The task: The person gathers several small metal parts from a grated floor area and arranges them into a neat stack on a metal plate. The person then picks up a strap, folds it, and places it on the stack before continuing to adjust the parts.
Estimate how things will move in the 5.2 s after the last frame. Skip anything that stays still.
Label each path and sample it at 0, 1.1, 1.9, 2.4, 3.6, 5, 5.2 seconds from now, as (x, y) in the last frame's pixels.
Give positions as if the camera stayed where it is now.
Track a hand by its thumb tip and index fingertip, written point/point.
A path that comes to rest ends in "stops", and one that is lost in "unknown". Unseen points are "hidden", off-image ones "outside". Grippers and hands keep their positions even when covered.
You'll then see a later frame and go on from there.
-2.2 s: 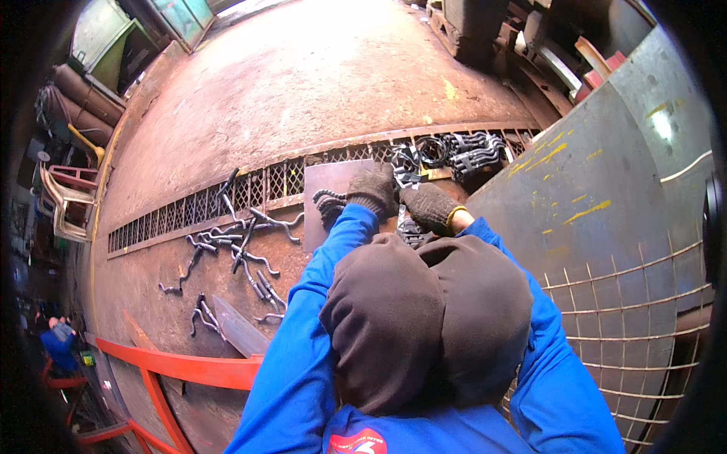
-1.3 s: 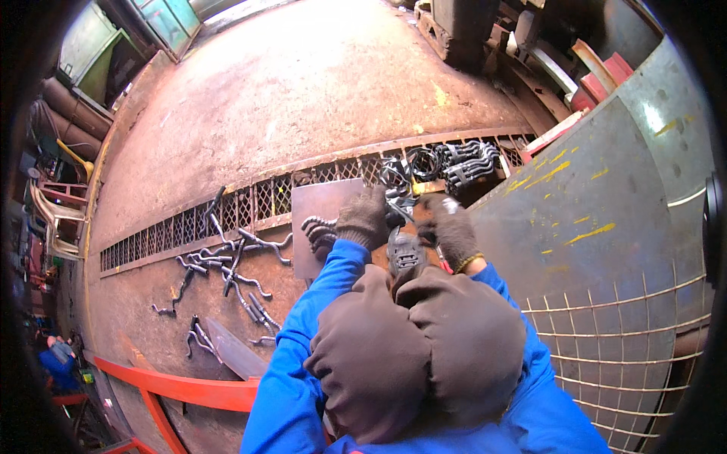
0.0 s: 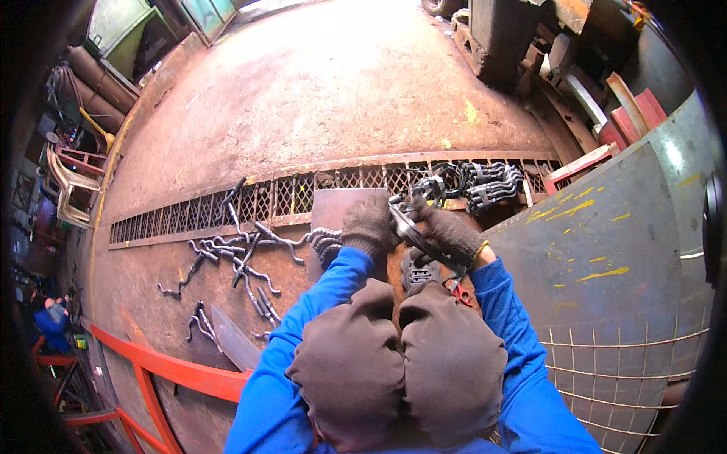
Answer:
bundle of bent metal tubes: (357, 236) (359, 235) (373, 233) (375, 231) (364, 233) stops
long black strap: (416, 233) (410, 230) (431, 209) (415, 196) (392, 198) (439, 187) (442, 185)
left hand: (394, 225)/(383, 202) (400, 233)/(391, 202) (411, 241)/(391, 203) (415, 238)/(401, 204) (386, 207)/(386, 205) (415, 233)/(396, 203) (402, 247)/(389, 207)
right hand: (412, 216)/(408, 220) (414, 260)/(412, 262) (421, 249)/(415, 248) (401, 195)/(413, 186) (404, 197)/(414, 198) (397, 273)/(385, 258) (386, 277)/(379, 268)

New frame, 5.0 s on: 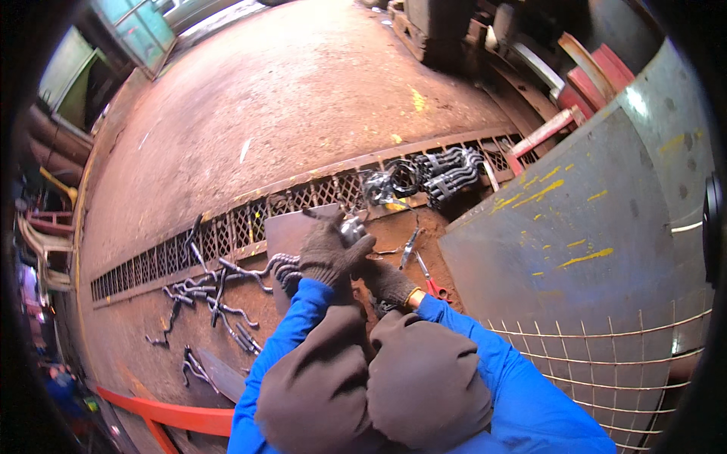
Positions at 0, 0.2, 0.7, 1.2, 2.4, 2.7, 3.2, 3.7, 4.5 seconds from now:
bundle of bent metal tubes: (324, 252) (322, 253) (332, 252) (330, 258) (334, 270) (336, 265) (334, 252) (325, 252) (321, 247)
long black strap: (389, 191) (392, 187) (392, 188) (386, 187) (383, 182) (381, 177) (387, 191) (335, 209) (347, 232)
left hand: (372, 245)/(347, 217) (362, 261)/(341, 222) (360, 268)/(340, 230) (351, 279)/(327, 239) (364, 272)/(340, 230) (365, 264)/(346, 222) (368, 264)/(350, 219) (339, 240)/(334, 229) (357, 233)/(332, 225)
right hand: (366, 283)/(351, 270) (356, 290)/(346, 282) (349, 278)/(340, 282) (356, 288)/(343, 286) (354, 267)/(354, 263) (353, 251)/(352, 247) (362, 246)/(361, 243) (318, 220)/(330, 197) (359, 256)/(368, 259)

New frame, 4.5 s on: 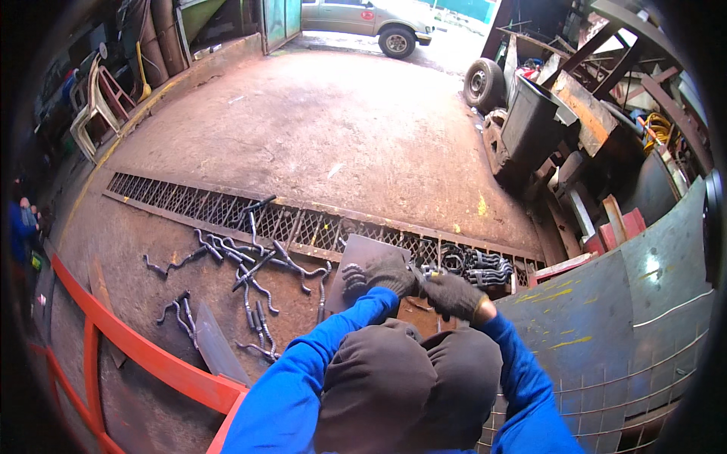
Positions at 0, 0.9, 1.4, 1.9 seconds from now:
long black strap: (423, 272) (431, 274) (424, 283) (429, 295)
right hand: (424, 292)/(426, 298) (448, 277)/(448, 260) (428, 317)/(429, 312) (432, 331)/(429, 318)

